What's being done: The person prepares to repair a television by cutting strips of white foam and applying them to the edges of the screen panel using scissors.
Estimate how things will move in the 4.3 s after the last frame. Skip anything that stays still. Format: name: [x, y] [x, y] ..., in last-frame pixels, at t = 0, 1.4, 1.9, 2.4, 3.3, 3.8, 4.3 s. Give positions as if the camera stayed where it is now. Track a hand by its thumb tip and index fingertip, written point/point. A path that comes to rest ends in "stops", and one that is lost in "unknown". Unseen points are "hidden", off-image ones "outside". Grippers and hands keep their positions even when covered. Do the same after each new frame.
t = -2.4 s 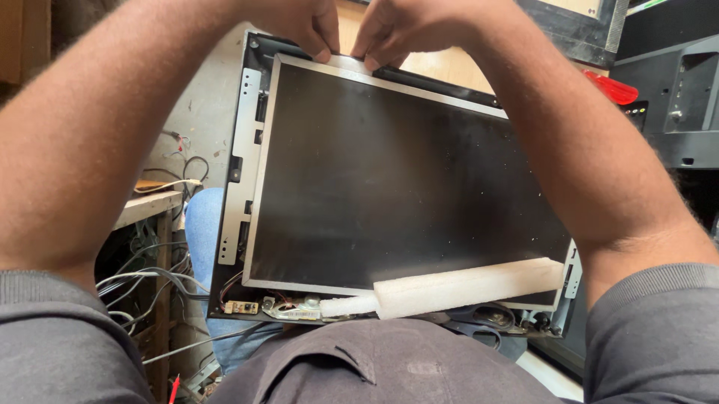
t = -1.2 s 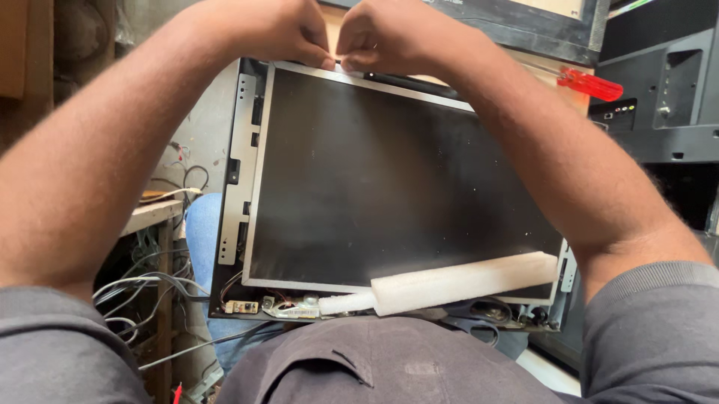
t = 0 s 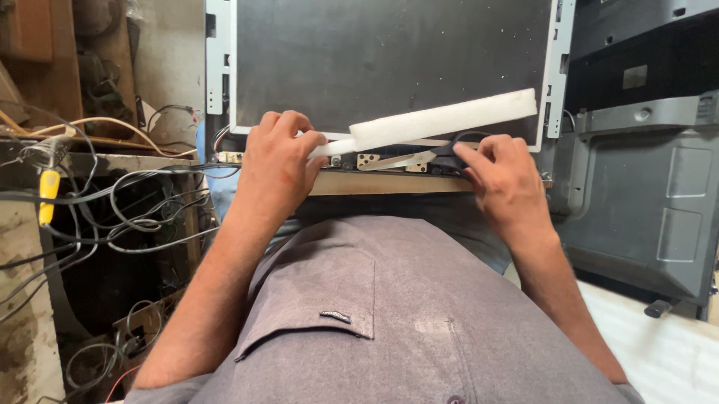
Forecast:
long white foam strip: [442, 120] [455, 90] [467, 76] [451, 75] stops
blue-handled scissors: [433, 156] [417, 180] [413, 181] [414, 153] [406, 156] stops
small white foam piece: hidden hidden [369, 155] [307, 77] outside outside outside
left hand: [326, 161]/[324, 140] [365, 165]/[377, 138] [355, 163]/[369, 139] [301, 92]/[302, 60] outside outside outside
right hand: [471, 174]/[459, 149] [416, 231]/[402, 195] [399, 224]/[408, 208] [438, 177]/[422, 142] outside outside outside

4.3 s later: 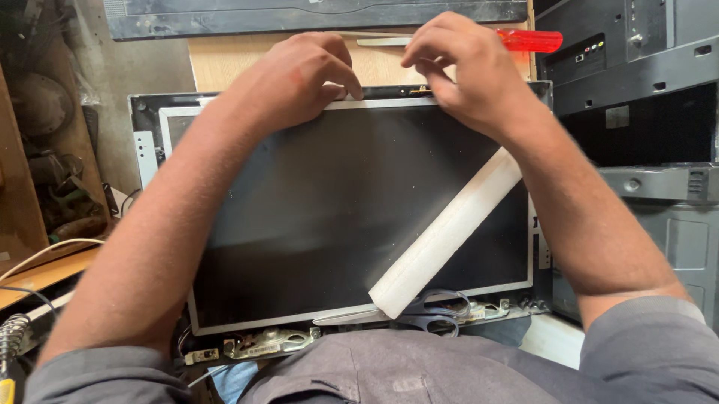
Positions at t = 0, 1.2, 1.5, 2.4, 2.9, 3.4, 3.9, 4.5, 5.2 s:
small white foam piece: [346, 95] [353, 94] [380, 91] [454, 82] [457, 80] [460, 79] [457, 80] [447, 82] [450, 85]
left hand: [341, 97]/[359, 93] [326, 78]/[348, 81] unknown
right hand: [422, 65]/[409, 63] [468, 98]/[461, 94] [485, 72]/[486, 43] [470, 81]/[469, 69] [479, 81]/[465, 73] [472, 74]/[468, 63] [474, 74]/[467, 63] [472, 86]/[458, 78] [468, 78]/[459, 62]

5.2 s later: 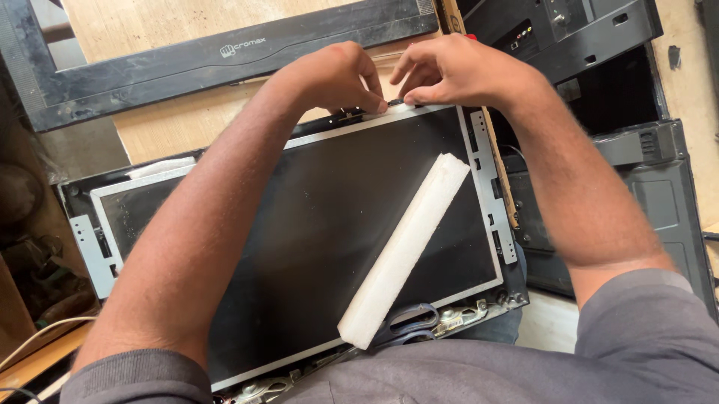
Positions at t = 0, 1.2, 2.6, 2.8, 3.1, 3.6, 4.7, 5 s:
long white foam strip: [403, 250] [403, 250] [403, 250] [403, 250] [403, 250] [403, 250] [407, 241] [295, 298]
blue-handled scissors: [386, 333] [386, 333] [386, 333] [386, 333] [387, 331] [397, 321] [475, 347] [437, 347]
left hand: [380, 112]/[372, 102] [376, 115]/[361, 104] outside/[251, 401] outside outside outside [362, 356]/[353, 327] outside/[343, 360]
right hand: [410, 100]/[399, 84] [401, 105]/[388, 97] unknown

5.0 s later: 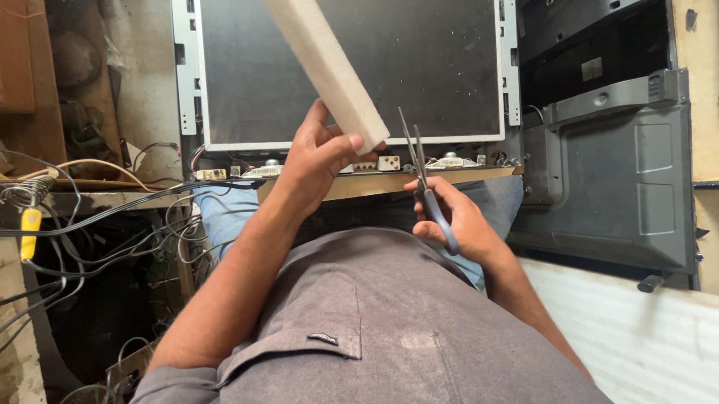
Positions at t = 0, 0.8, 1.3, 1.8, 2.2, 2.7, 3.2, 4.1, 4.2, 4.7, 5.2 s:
long white foam strip: [322, 62] [288, 57] [324, 61] [343, 66] [348, 67] [347, 72] [351, 74] [359, 82] [359, 82] [377, 86] [325, 79]
blue-handled scissors: [425, 189] [392, 189] [385, 187] [389, 185] [386, 183] [384, 181] [385, 182] [390, 180] [390, 180] [394, 179] [380, 183]
left hand: [356, 137]/[352, 101] [325, 142]/[337, 98] [351, 125]/[341, 107] [360, 139]/[350, 100] [361, 140]/[353, 106] [361, 138]/[356, 95] [367, 138]/[366, 110] [375, 146]/[376, 121] [374, 149]/[376, 125] [384, 160]/[388, 127] [335, 134]/[331, 97]
right hand: [412, 233]/[411, 190] [379, 244]/[382, 193] [378, 247]/[366, 191] [372, 240]/[370, 186] [377, 237]/[367, 188] [366, 236]/[376, 199] [362, 229]/[377, 200] [362, 221]/[384, 198] [364, 225]/[382, 193] [361, 225]/[382, 194] [368, 236]/[370, 184]

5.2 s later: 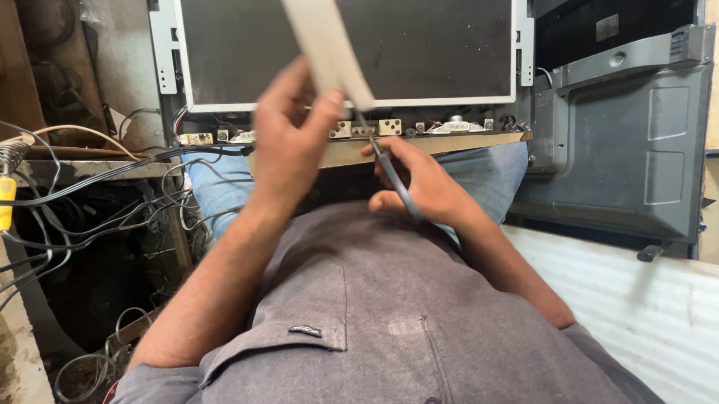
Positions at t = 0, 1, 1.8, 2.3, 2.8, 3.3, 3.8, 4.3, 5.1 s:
long white foam strip: [322, 34] [382, 35] [453, 33] [490, 45] [473, 56] [382, 45] stops
blue-handled scissors: [380, 155] [379, 168] [386, 148] [384, 154] [383, 148] [431, 137] [516, 103] [507, 109] [510, 108]
small white foam piece: hidden hidden hidden hidden [338, 120] [270, 68] [294, 120] [308, 122] [322, 121]
left hand: [334, 97]/[328, 54] [294, 95]/[277, 70] [339, 130]/[332, 109] [351, 133]/[327, 137] [349, 133]/[321, 133] [276, 92]/[259, 81] [290, 121]/[281, 107] [298, 115]/[291, 111] [308, 125]/[302, 118]
right hand: [368, 210]/[371, 155] [385, 228]/[365, 183] [379, 209]/[376, 165] [384, 207]/[370, 157] [369, 203]/[381, 172] [411, 184]/[418, 157] [490, 148]/[521, 108] [481, 149]/[513, 116] [481, 147]/[513, 116]

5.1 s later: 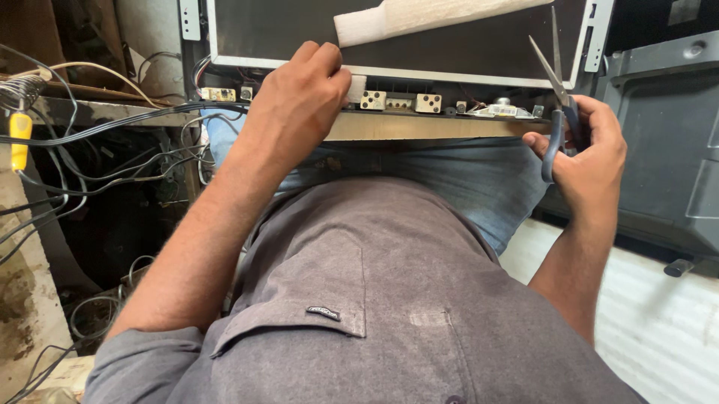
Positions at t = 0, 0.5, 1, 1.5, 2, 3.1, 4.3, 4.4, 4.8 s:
blue-handled scissors: [563, 99] [571, 102] [437, 138] [415, 135] [400, 142] [421, 133] [431, 134] stops
small white foam piece: [355, 88] [252, 22] [306, 73] [332, 85] [368, 98] [228, 71] [337, 88] stops
left hand: [340, 90]/[334, 81] [254, 50]/[234, 30] [305, 87]/[295, 35] [347, 100]/[344, 49] [373, 107]/[371, 79] [228, 68]/[216, 41] [329, 73]/[335, 66] [331, 77]/[338, 67] [333, 86]/[337, 80]
right hand: [521, 138]/[563, 109] [528, 141]/[571, 114] [413, 200]/[425, 127] [394, 209]/[403, 134] [385, 211]/[388, 146] [412, 176]/[419, 137] stops

